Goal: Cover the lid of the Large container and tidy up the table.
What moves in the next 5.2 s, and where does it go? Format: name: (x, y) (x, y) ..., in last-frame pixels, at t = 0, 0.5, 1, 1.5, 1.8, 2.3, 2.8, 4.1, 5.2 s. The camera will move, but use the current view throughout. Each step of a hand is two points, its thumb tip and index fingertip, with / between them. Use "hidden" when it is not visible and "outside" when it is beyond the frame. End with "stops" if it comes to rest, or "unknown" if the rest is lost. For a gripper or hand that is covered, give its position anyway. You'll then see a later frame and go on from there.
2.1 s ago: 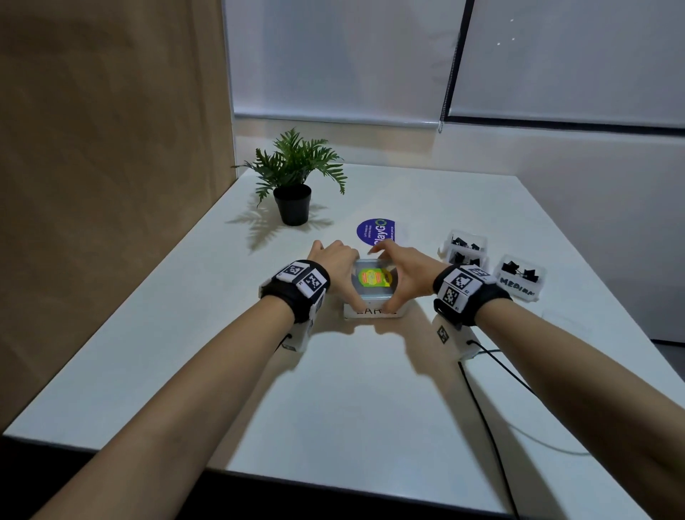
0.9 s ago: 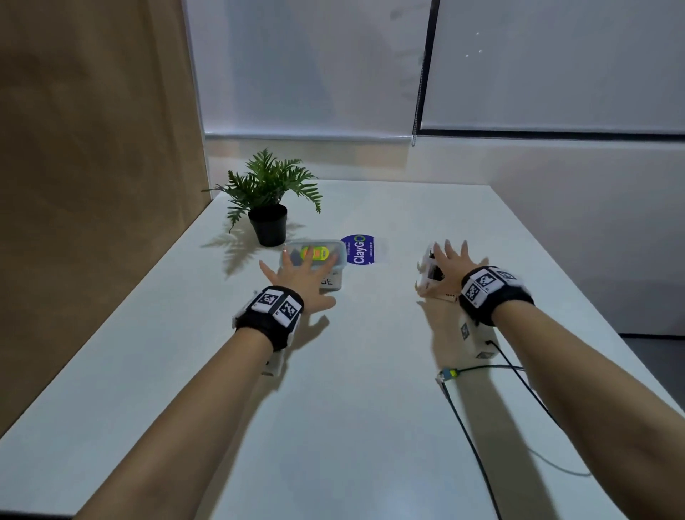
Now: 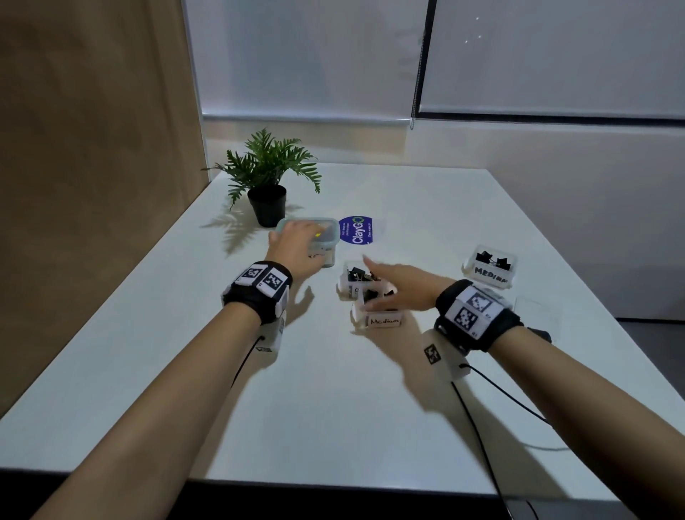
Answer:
clear binder clip box labelled Medium: (378, 307) (376, 314) (365, 306) (369, 323) stops
clear binder clip box labelled Small: (362, 279) (366, 278) (360, 263) (369, 287) (365, 288) (364, 289) (363, 289) (365, 287) (371, 288)
left hand: (320, 253)/(325, 226) (355, 290)/(353, 253) (352, 269)/(349, 238) (357, 292)/(361, 255) (357, 291)/(357, 257) (356, 267)/(347, 282) (354, 268)/(348, 286) (353, 272)/(329, 256) (361, 267)/(338, 259)
right hand: (364, 305)/(365, 257) (396, 322)/(394, 287) (376, 316)/(384, 279) (378, 267)/(379, 276) (377, 268)/(377, 279) (378, 271)/(397, 293) (375, 274)/(385, 284) (375, 272)/(394, 279) (451, 261)/(463, 248)

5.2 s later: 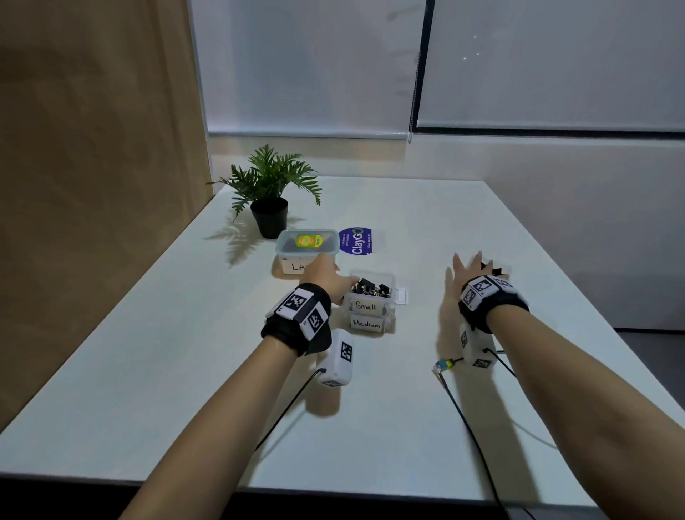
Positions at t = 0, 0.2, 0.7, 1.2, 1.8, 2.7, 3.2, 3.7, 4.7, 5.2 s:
clear binder clip box labelled MEDIUM in bold capitals: (493, 273) (475, 275) (427, 278) (373, 278) (372, 282) (372, 283) (374, 282) stops
left hand: (360, 275)/(337, 269) (361, 276)/(338, 269) (345, 273)/(341, 281) (341, 282)/(337, 277) (333, 286)/(343, 280) (364, 255)/(354, 272) (363, 254)/(348, 270) (365, 253)/(344, 273) (361, 251)/(339, 253) (359, 249)/(341, 262)
right hand: (448, 270)/(460, 257) (430, 279)/(427, 252) (421, 282)/(435, 270) (365, 291)/(366, 247) (364, 297)/(365, 254) (385, 261)/(412, 287) (386, 261)/(409, 277) (387, 259)/(402, 282) (383, 257)/(419, 257) (448, 270)/(476, 265)

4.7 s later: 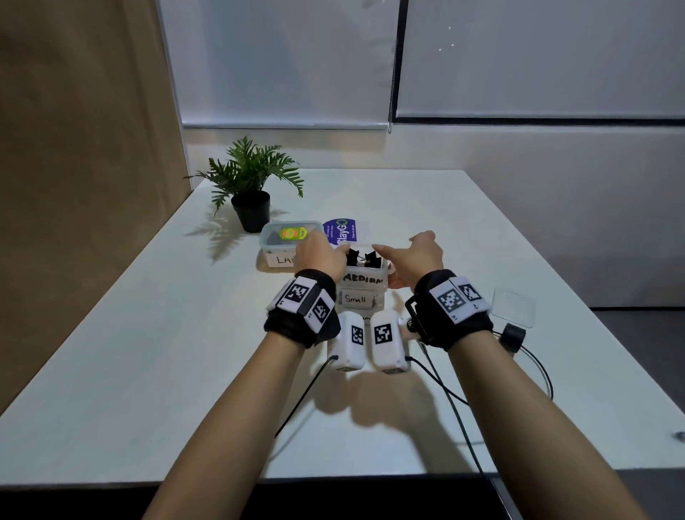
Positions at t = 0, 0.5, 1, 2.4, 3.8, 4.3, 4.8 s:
clear binder clip box labelled Medium: (361, 312) (361, 312) (361, 312) (361, 312) (352, 300) (352, 255) (349, 252)
clear binder clip box labelled Small: (361, 298) (361, 298) (361, 298) (361, 298) (351, 285) (350, 239) (347, 237)
clear binder clip box labelled MEDIUM in bold capitals: (363, 268) (362, 265) (362, 265) (358, 267) (352, 257) (351, 215) (347, 212)
small transparent square lid: (514, 308) (514, 308) (414, 286) (357, 249) (351, 236) (351, 196) (346, 193)
left hand: (346, 240)/(324, 243) (344, 238)/(326, 252) (344, 239)/(329, 258) (343, 220)/(326, 247) (304, 255)/(299, 234) (303, 262)/(310, 235) (303, 268)/(312, 236)
right hand: (368, 245)/(404, 244) (432, 256)/(459, 251) (411, 288)/(406, 281) (354, 228)/(354, 234) (351, 272)/(346, 235) (348, 233)/(343, 203) (350, 231)/(339, 200)

